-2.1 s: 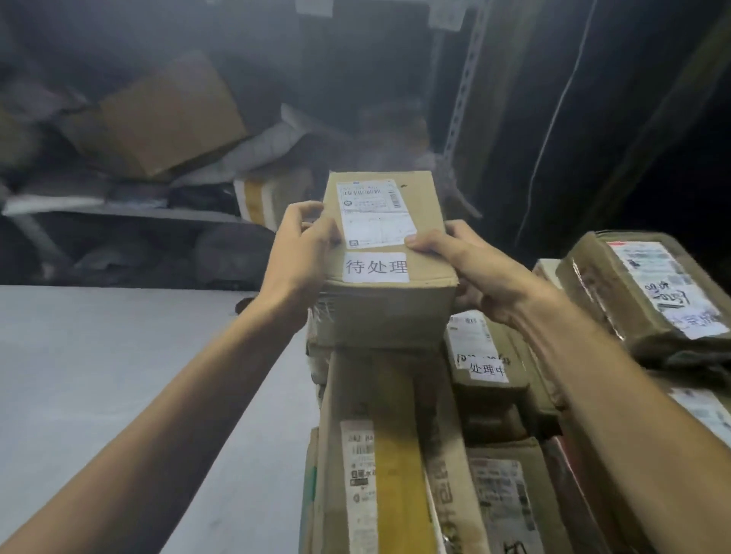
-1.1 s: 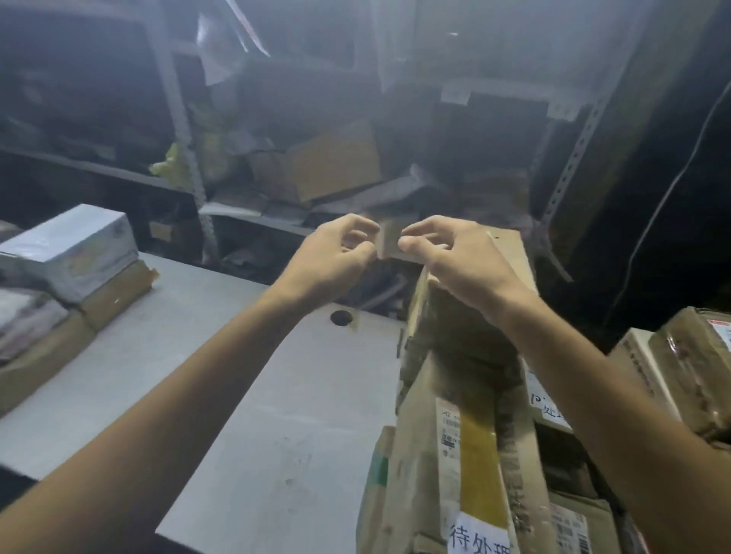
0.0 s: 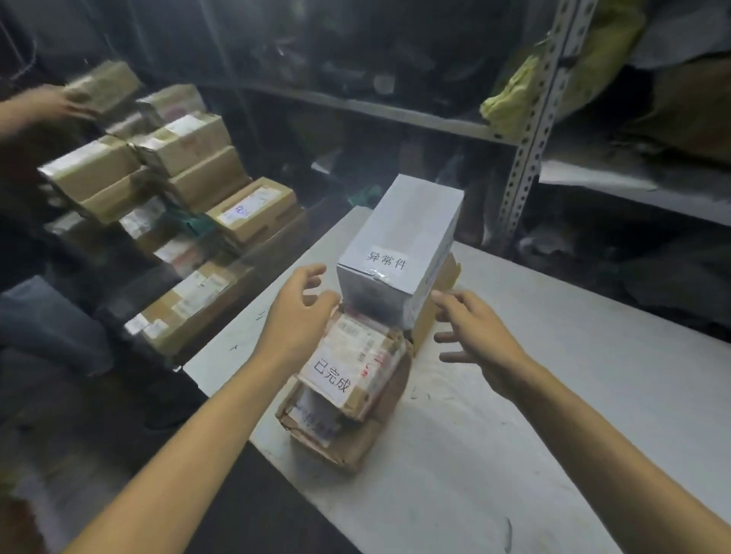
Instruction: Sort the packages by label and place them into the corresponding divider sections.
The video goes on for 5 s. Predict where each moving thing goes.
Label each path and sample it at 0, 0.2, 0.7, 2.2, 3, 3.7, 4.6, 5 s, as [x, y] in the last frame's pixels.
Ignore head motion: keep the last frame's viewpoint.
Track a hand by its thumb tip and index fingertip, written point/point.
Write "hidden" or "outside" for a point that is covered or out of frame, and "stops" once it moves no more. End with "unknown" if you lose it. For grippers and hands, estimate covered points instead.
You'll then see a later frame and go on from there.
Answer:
white box labeled 异常件: [401, 246] [401, 246] [444, 234] hidden hidden hidden hidden hidden
left hand: [333, 284]/[326, 259] [352, 245]/[345, 231] [410, 202]/[408, 190] unknown
right hand: [435, 287]/[435, 295] [432, 245]/[438, 253] [447, 227]/[464, 218] unknown

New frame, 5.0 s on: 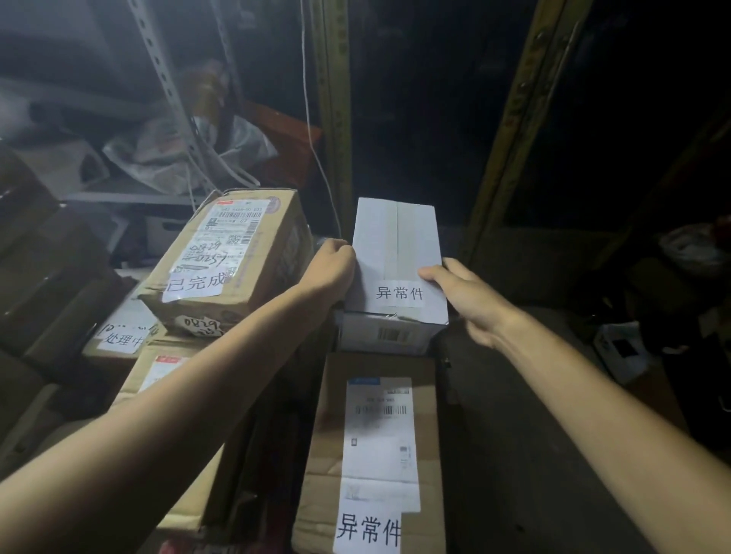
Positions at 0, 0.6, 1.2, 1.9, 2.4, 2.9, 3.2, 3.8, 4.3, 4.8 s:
white box labeled 异常件: [394, 272] [398, 273] [374, 269] [359, 287] stops
left hand: [346, 253]/[361, 254] [352, 242]/[353, 227] [332, 268]/[348, 230] [330, 265]/[341, 240] outside outside outside outside outside outside
right hand: [419, 269]/[413, 267] [428, 260]/[435, 244] [397, 293]/[415, 248] [386, 259]/[388, 251] outside outside outside outside outside outside

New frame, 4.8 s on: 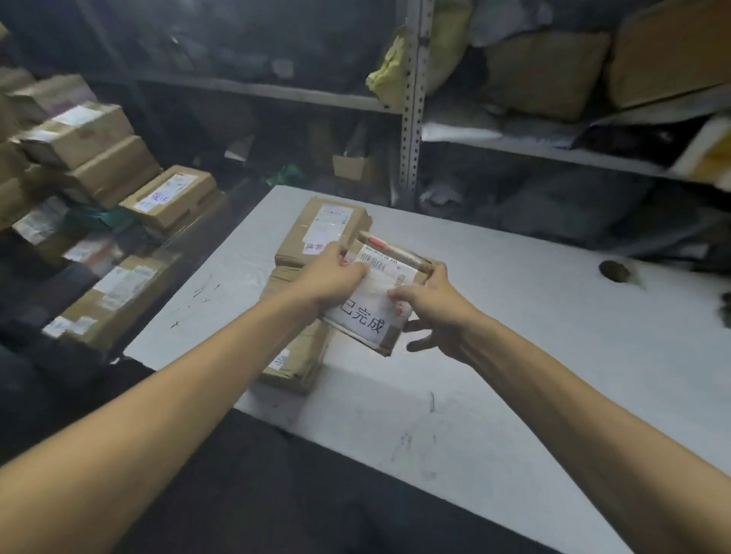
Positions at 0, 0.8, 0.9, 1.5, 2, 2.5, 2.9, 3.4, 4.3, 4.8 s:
small red-and-white taped box labeled 已完成: [375, 295] outside outside hidden hidden hidden hidden hidden outside outside
left hand: [365, 262]/[357, 254] outside outside unknown
right hand: [392, 295]/[410, 269] outside outside unknown

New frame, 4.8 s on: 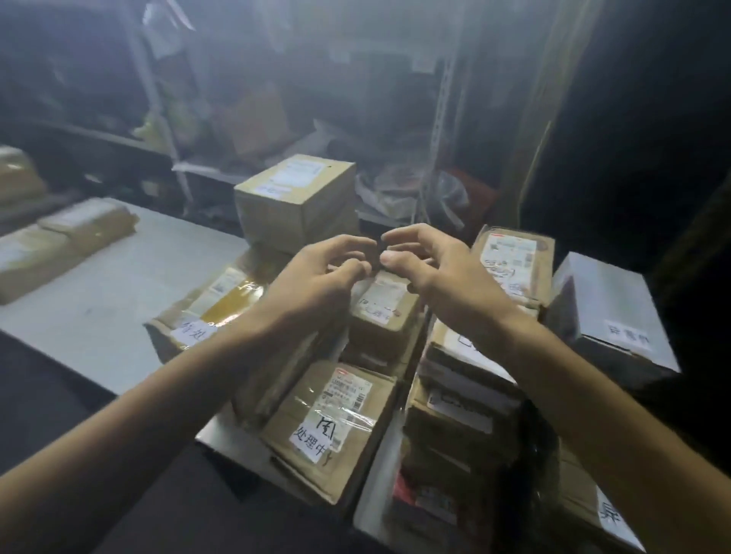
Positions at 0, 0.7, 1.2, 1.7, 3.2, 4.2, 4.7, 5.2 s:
wrinkled brown cardboard box labeled 待处理: [29, 260] [29, 260] [29, 260] [29, 260] [32, 286] [133, 227] [240, 171] [316, 148]
left hand: [369, 266]/[383, 246] outside outside outside [13, 248]/[32, 237] [79, 165]/[114, 163] [181, 104]/[198, 112] [267, 105]/[269, 113]
right hand: [382, 249]/[377, 238] outside outside [4, 225]/[18, 225] [2, 264]/[29, 256] [86, 189]/[122, 181] [216, 129]/[238, 125] [307, 118]/[318, 130]

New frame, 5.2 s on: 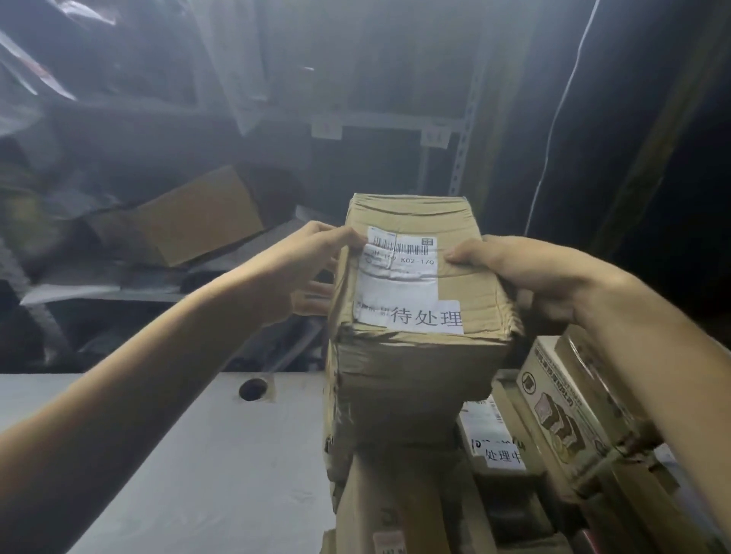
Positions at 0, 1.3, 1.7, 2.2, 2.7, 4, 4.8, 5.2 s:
wrinkled brown cardboard box labeled 待处理: [420, 280] [406, 268] stops
left hand: [365, 242]/[369, 253] [183, 408]/[222, 381] outside outside outside outside outside unknown
right hand: [440, 254]/[434, 261] [421, 301]/[399, 321] outside outside outside outside unknown

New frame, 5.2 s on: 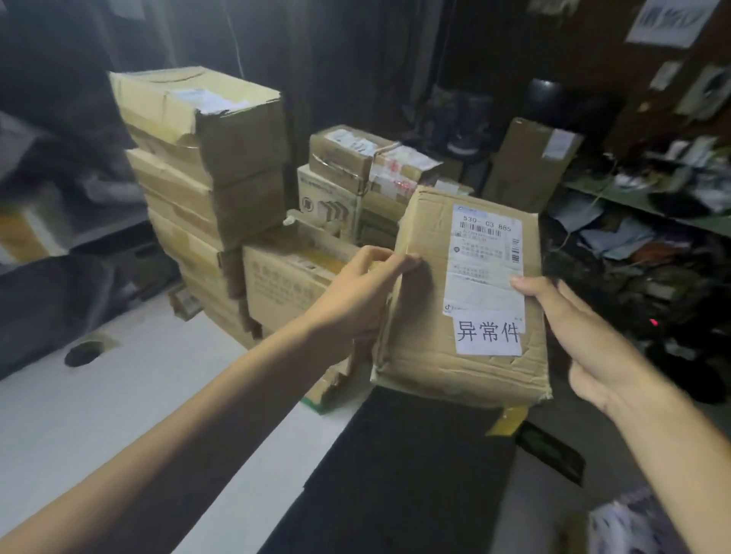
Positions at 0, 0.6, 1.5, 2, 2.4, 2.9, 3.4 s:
brown box labeled 异常件 with loose yellow tape: [466, 299] [562, 195] [449, 106] [392, 114] [386, 124] [400, 117] [415, 113]
left hand: [413, 251]/[406, 258] [535, 162]/[525, 174] [435, 90]/[437, 100] [381, 96]/[375, 113] [374, 103]/[363, 118] [392, 103]/[373, 103] [407, 112]/[391, 109]
right hand: [511, 274]/[502, 270] [589, 174]/[584, 176] [463, 86]/[445, 99] [395, 91]/[385, 107] [389, 100]/[381, 120] [406, 104]/[407, 117] [432, 117]/[428, 122]

